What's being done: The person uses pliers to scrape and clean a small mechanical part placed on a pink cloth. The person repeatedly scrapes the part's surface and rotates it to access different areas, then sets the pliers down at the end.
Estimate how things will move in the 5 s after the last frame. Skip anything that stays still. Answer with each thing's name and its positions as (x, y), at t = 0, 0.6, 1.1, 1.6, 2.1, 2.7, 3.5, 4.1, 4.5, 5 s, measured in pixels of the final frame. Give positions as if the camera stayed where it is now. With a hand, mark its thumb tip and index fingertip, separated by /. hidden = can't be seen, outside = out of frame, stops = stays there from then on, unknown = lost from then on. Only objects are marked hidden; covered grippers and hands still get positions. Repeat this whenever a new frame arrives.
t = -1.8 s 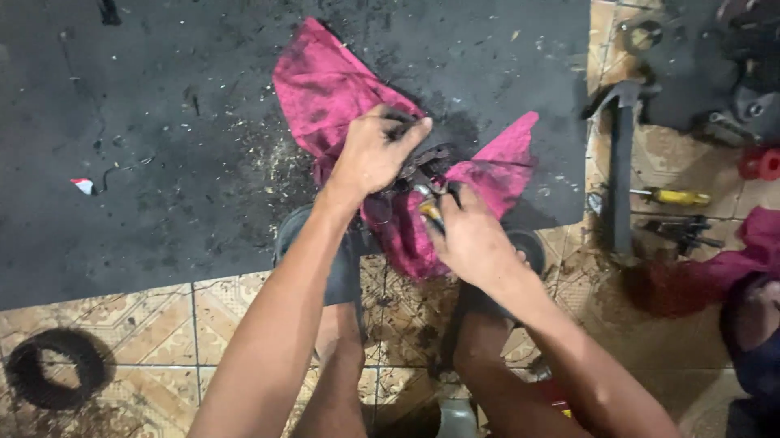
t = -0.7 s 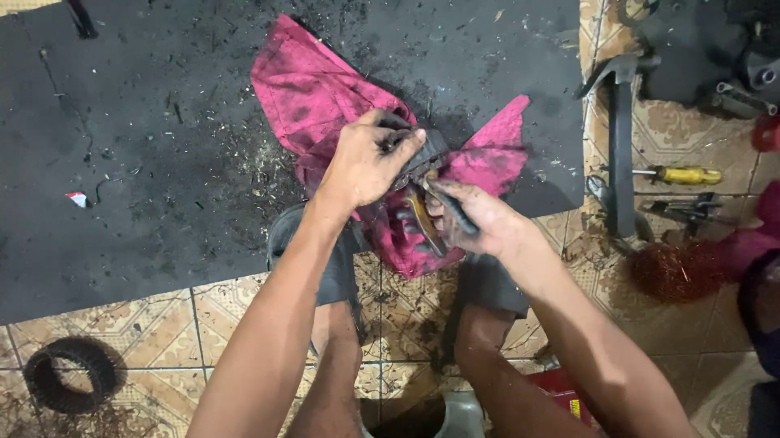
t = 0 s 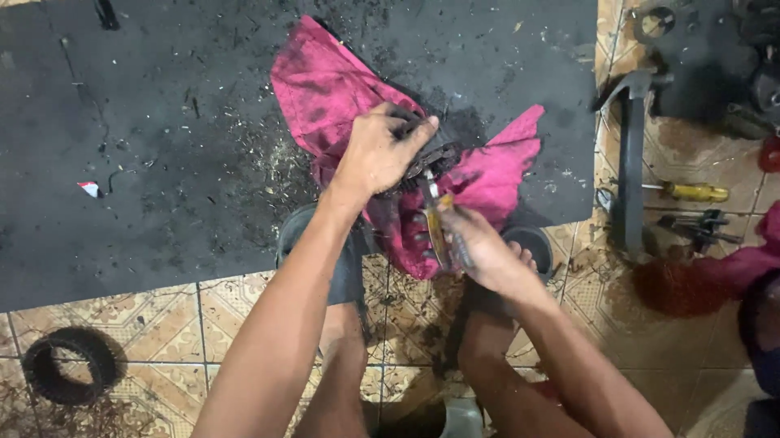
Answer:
yellow and black handled pliers: (440, 214) (433, 206) (453, 221) (438, 221) (457, 206) (457, 211) (458, 221) (463, 205) (461, 200) (444, 203)
left hand: (431, 129)/(420, 145) (419, 110)/(405, 135) (429, 125)/(415, 145) (434, 130)/(419, 149) (441, 132)/(423, 146) (438, 129)/(419, 150) (430, 127)/(416, 147) (430, 126)/(415, 150) (432, 124)/(416, 150) (442, 128)/(420, 150)
right hand: (436, 195)/(437, 212) (421, 229)/(439, 207) (468, 223)/(470, 236) (427, 238)/(442, 233) (462, 227)/(462, 243) (458, 196)/(462, 211) (450, 250)/(471, 241) (452, 235)/(472, 224) (464, 228)/(474, 211) (451, 182)/(453, 205)

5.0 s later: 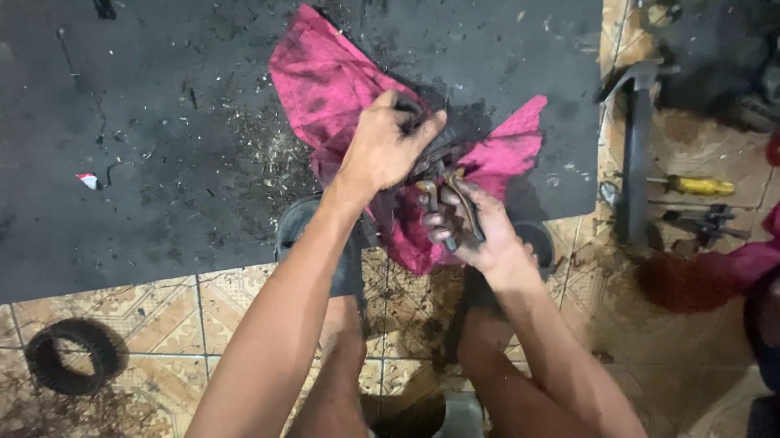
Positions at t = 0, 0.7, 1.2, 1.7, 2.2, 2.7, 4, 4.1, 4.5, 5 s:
yellow and black handled pliers: (445, 197) (453, 187) (465, 186) (447, 181) (435, 264) (502, 230) (458, 245) (445, 246) (479, 240) (472, 228)
left hand: (442, 120)/(421, 142) (444, 111)/(403, 156) (449, 111)/(406, 156) (446, 108)/(419, 137) (439, 104)/(415, 142) (434, 106)/(404, 148) (432, 125)/(413, 142) (438, 130)/(416, 148) (437, 129)/(419, 148) (421, 131)/(407, 147)
right hand: (452, 175)/(454, 199) (470, 226)/(463, 190) (473, 220)/(474, 185) (435, 194)/(433, 203) (439, 292)/(445, 268) (518, 267)/(508, 240) (452, 278)/(470, 264) (440, 278)/(458, 261) (500, 245)/(500, 238) (492, 232)/(487, 230)

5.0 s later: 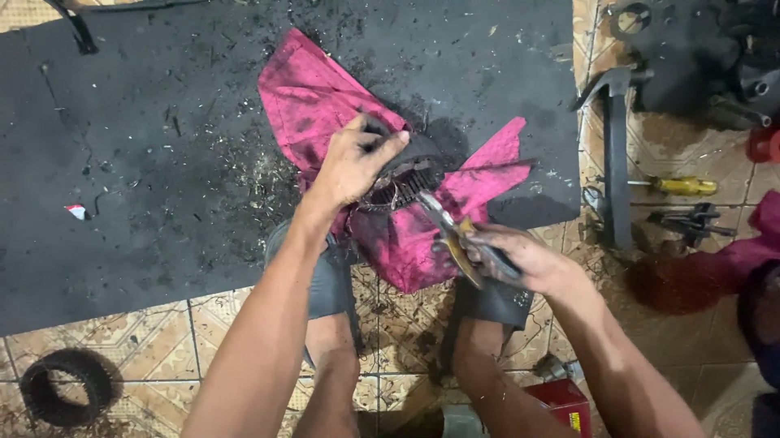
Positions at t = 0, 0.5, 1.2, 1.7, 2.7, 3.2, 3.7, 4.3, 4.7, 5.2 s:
yellow and black handled pliers: (459, 237) (450, 225) (425, 221) (436, 227) (451, 266) (540, 230) (482, 207) (449, 202) (450, 222) (439, 225)
black slotted metal stator ring: (397, 167) (411, 169) (414, 174) (401, 166) (398, 162) (398, 170) (401, 170) (414, 168) (391, 165) (407, 169)
left hand: (401, 146)/(390, 162) (424, 153)/(410, 168) (433, 155)/(421, 170) (419, 134)/(412, 153) (407, 126)/(406, 139) (404, 127)/(374, 163) (410, 138)/(411, 151) (429, 142)/(421, 159) (404, 129)/(401, 152) (423, 144)/(415, 160)
right hand: (479, 240)/(474, 238) (459, 221)/(456, 226) (412, 235)/(421, 235) (429, 212)/(434, 227) (441, 291)/(452, 283) (547, 262)/(539, 263) (490, 244)/(496, 218) (440, 178)/(449, 200) (455, 220)/(453, 231) (441, 208)/(446, 224)

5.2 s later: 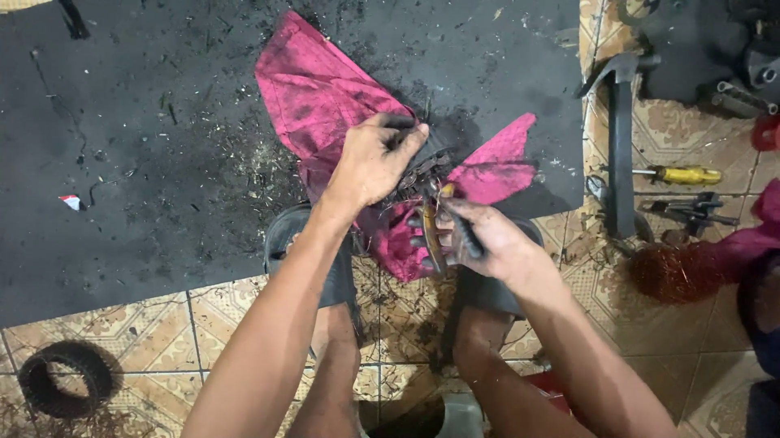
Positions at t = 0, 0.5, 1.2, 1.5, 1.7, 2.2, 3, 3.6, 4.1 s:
yellow and black handled pliers: (441, 215) (438, 214) (423, 219) (449, 232) (444, 223) (437, 245) (476, 208) (456, 203) (456, 208)
left hand: (426, 132)/(418, 150) (443, 138)/(431, 155) (420, 122)/(411, 144) (421, 123)/(412, 145) (420, 124)/(412, 146) (422, 123)/(414, 143) (432, 124)/(421, 144) (434, 130)/(421, 146) (431, 130)/(415, 151)
right hand: (444, 198)/(448, 215) (442, 196)/(442, 205) (412, 237)/(426, 225) (453, 236)/(449, 235) (468, 220)/(471, 235) (429, 269)/(442, 255) (476, 242)/(488, 217) (452, 175)/(459, 197) (454, 203)/(461, 214)

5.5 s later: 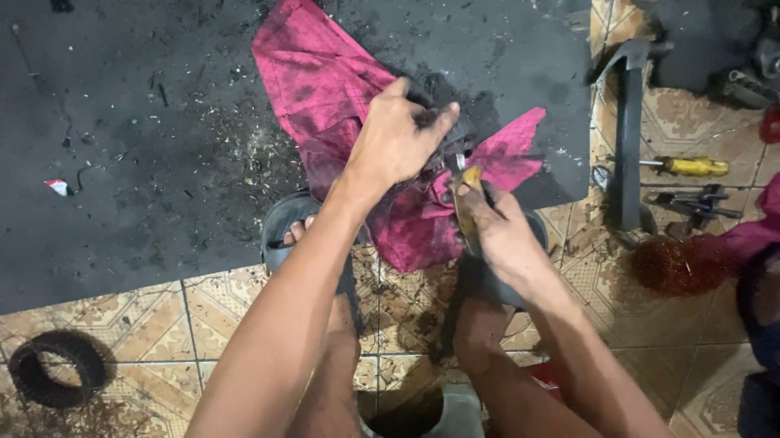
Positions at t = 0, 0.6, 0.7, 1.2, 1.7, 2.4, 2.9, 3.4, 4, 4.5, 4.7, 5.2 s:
yellow and black handled pliers: (469, 191) (464, 225) (470, 237) (439, 199) (442, 197) (441, 190) (441, 211) (449, 199) (439, 196) (446, 218) (467, 180) (477, 202)
black slotted metal stator ring: (431, 136) (416, 139) (413, 142) (416, 138) (425, 136) (430, 132) (428, 129) (424, 130) (421, 131) (423, 131) (421, 129) (416, 139)
left hand: (460, 107)/(417, 153) (429, 110)/(416, 130) (428, 111)/(413, 133) (431, 111)/(415, 137) (443, 117)/(426, 136) (456, 112)/(427, 118) (446, 115)/(422, 117) (456, 97)/(418, 88) (454, 98)/(422, 101) (452, 97)/(423, 119) (454, 92)/(417, 84) (447, 101)/(415, 100)
right hand: (466, 189)/(461, 204) (477, 283)/(480, 237) (470, 284)/(473, 247) (444, 184)/(442, 193) (429, 212)/(441, 205) (424, 203)/(427, 205) (453, 211)/(455, 223) (464, 204)/(451, 211) (420, 209)/(422, 213) (441, 234)/(438, 239) (458, 194)/(472, 212) (474, 228)/(475, 239)

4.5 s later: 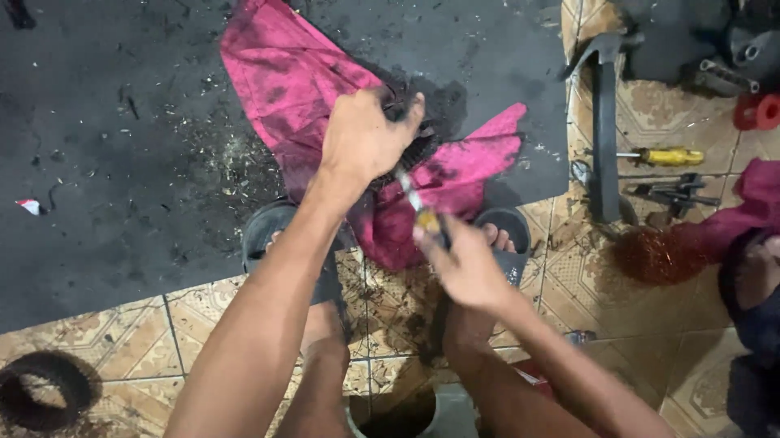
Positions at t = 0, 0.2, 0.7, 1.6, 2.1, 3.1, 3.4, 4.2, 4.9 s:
yellow and black handled pliers: (425, 218) (443, 179) (455, 201) (453, 201) (445, 215) (461, 225) (447, 218) (448, 213) (443, 212)
black slotted metal stator ring: (397, 131) (396, 129) (392, 140) (383, 142) (401, 137) (403, 136) (396, 139) (385, 140) (386, 140)
left hand: (424, 96)/(398, 119) (425, 91)/(390, 84) (419, 101)/(390, 101) (409, 105)/(396, 122) (431, 102)/(409, 109) (431, 104)/(396, 93) (426, 104)/(391, 94) (402, 103)/(389, 123) (411, 103)/(398, 122)
right hand: (421, 234)/(418, 239) (435, 194)/(450, 211) (453, 227)/(455, 238) (443, 223)/(456, 222) (435, 227)/(448, 242) (462, 233)/(460, 230) (461, 240)/(444, 223) (459, 201)/(463, 222) (429, 237)/(440, 228)

